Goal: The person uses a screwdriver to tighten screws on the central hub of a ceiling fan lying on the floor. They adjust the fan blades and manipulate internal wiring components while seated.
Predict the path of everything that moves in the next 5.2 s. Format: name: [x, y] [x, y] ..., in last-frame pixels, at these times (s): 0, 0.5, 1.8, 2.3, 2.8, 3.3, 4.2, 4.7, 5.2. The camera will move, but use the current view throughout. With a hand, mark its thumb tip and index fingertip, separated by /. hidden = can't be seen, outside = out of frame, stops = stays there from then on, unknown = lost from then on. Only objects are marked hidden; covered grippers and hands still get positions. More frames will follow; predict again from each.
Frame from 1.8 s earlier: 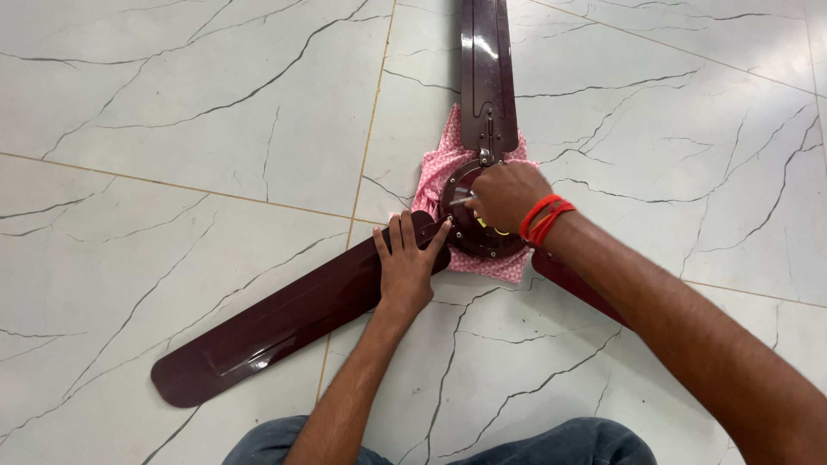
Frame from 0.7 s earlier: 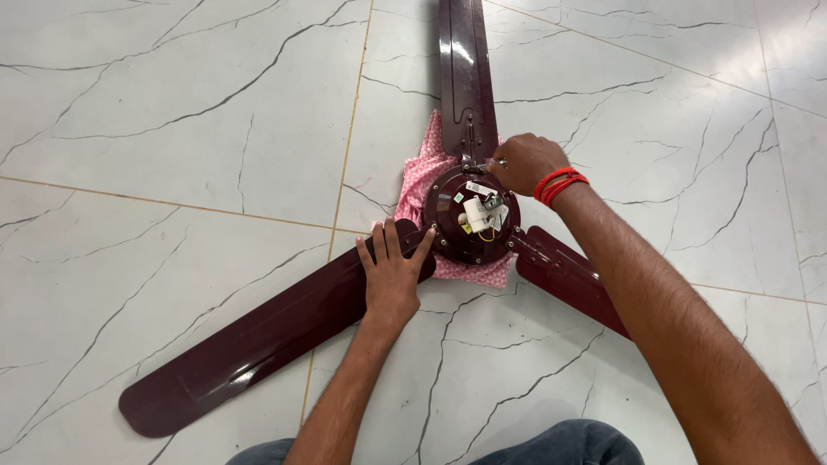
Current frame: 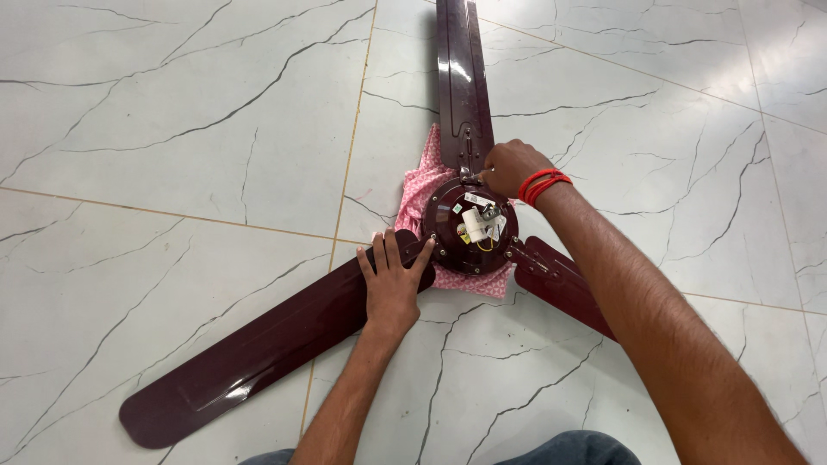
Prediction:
clear screwdriver with red cap: [482, 174] [471, 170] hidden [488, 169] [508, 175] [505, 177] [505, 178] hidden hidden
right hand: [484, 176]/[492, 180] [491, 170]/[497, 175] [488, 177]/[492, 172] [491, 169]/[509, 176] [510, 177]/[524, 186] [510, 181]/[523, 181] [501, 178]/[521, 187] [501, 173]/[508, 173] [504, 179]/[511, 175]

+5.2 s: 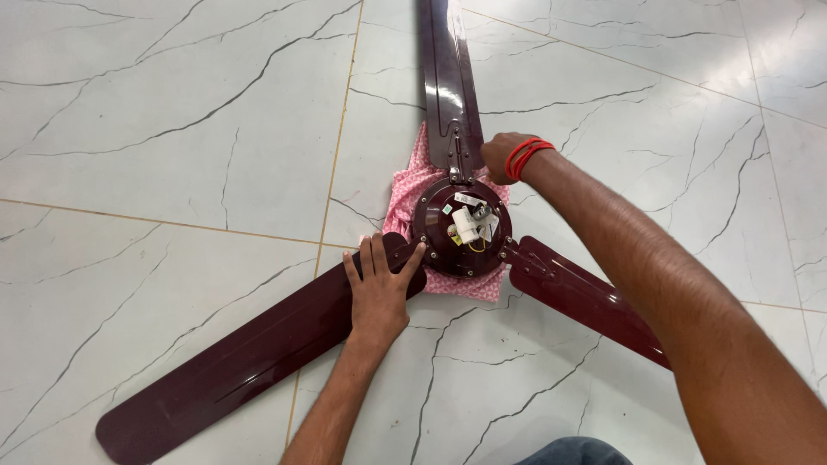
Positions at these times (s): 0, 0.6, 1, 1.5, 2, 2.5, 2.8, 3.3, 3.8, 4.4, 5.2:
clear screwdriver with red cap: hidden [494, 164] [508, 251] [508, 256] [503, 264] [498, 262] [504, 257] [507, 257] [486, 269] [484, 279] [488, 271]
left hand: [388, 300]/[422, 242] [390, 302]/[421, 245] [386, 295]/[417, 242] [384, 295]/[415, 242] [380, 300]/[413, 246] [388, 299]/[411, 244] [385, 299]/[411, 244] [382, 295]/[412, 246] [381, 304]/[404, 248] stops
right hand: [494, 176]/[501, 172] [498, 170]/[510, 174] [510, 256]/[519, 242] [507, 259]/[523, 239] [500, 264]/[512, 245] [501, 262]/[507, 241] [507, 256]/[518, 231] [513, 254]/[528, 227] [507, 260]/[498, 245] [464, 279]/[475, 269] [490, 274]/[497, 247]

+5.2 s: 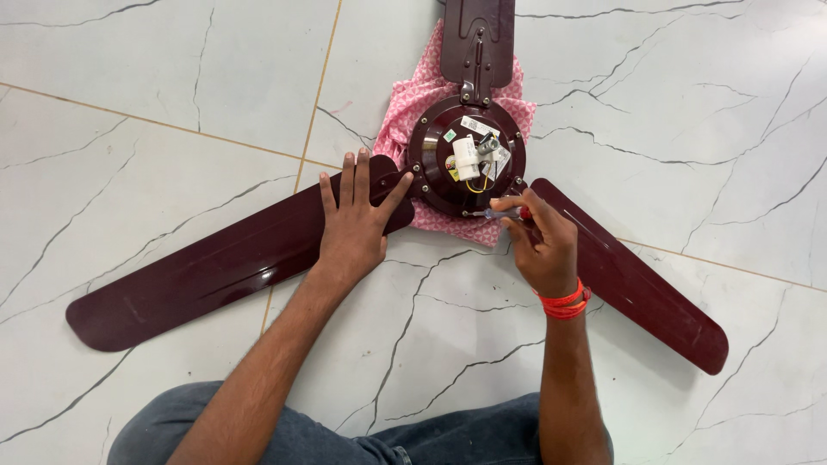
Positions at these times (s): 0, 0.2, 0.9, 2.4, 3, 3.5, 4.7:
clear screwdriver with red cap: [500, 213] [497, 212] [497, 216] [558, 197] [556, 201] [553, 201] [557, 189]
right hand: [502, 217]/[517, 184] [488, 212]/[500, 196] [491, 219]/[499, 200] [542, 193]/[578, 177] [541, 196]/[576, 179] [542, 197]/[574, 177] [556, 186]/[575, 173]

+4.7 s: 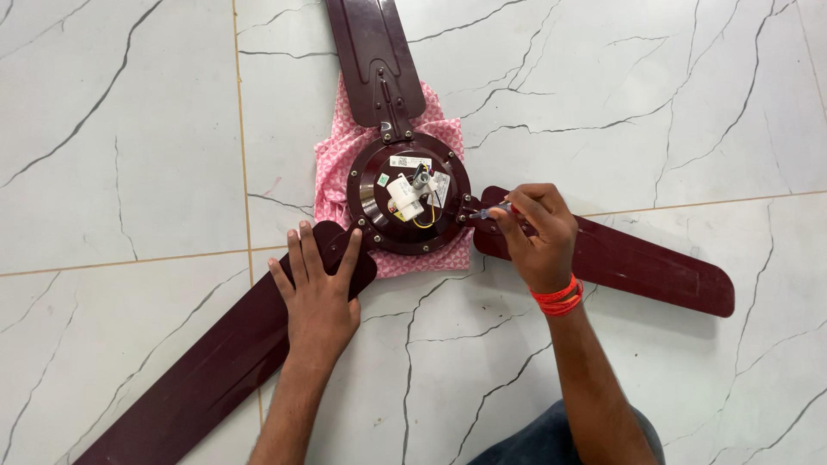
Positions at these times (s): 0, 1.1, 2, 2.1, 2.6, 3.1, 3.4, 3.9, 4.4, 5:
clear screwdriver with red cap: [491, 212] [490, 219] [493, 216] [496, 213] [491, 214] [496, 213] [498, 209] [493, 214] [498, 211] [516, 204]
right hand: [490, 209]/[502, 192] [495, 222]/[498, 206] [502, 218]/[500, 196] [504, 216]/[505, 192] [493, 219]/[500, 199] [492, 217]/[502, 198] [497, 213]/[511, 184] [491, 215]/[501, 200] [492, 214]/[510, 187] [511, 204]/[534, 189]

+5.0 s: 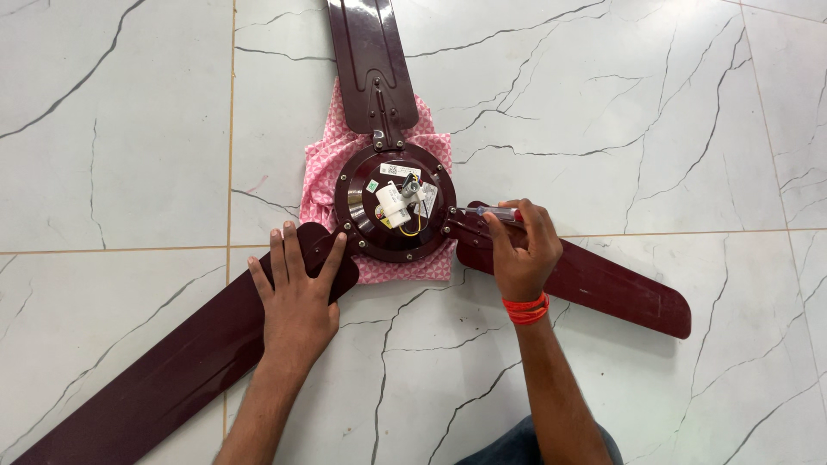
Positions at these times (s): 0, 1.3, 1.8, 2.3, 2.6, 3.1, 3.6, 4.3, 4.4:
right hand: [489, 213]/[512, 199] [488, 214]/[502, 193] [481, 214]/[495, 198] [483, 212]/[498, 190] [484, 215]/[494, 190] [485, 210]/[511, 194] [475, 213]/[492, 211] [482, 224]/[485, 220] [485, 221]/[490, 215]

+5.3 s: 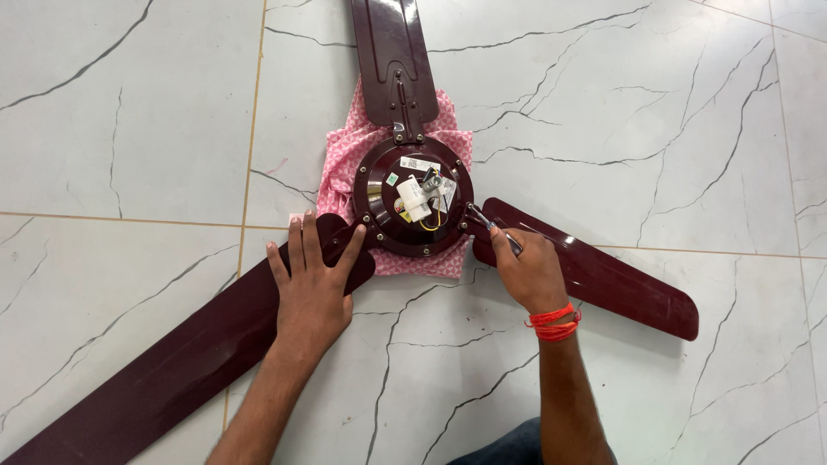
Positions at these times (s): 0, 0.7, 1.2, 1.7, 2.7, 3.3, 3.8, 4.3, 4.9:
clear screwdriver with red cap: [498, 230] [492, 230] [493, 229] [488, 228] [426, 242] [380, 290] [339, 257] [345, 246] [359, 234]
left hand: [342, 296]/[361, 225] [340, 298]/[359, 226] [334, 299]/[361, 227] [337, 298]/[359, 227] [344, 299]/[343, 222] [356, 283]/[365, 266] [352, 261]/[342, 239] [360, 251]/[354, 236] [368, 246]/[361, 236]
right hand: [495, 228]/[500, 249] [490, 237]/[494, 229] [498, 232]/[501, 241] [492, 234]/[491, 222] [427, 251]/[426, 236] [368, 302]/[381, 281] [386, 285]/[391, 278] [384, 284]/[385, 271] [382, 288]/[384, 273]

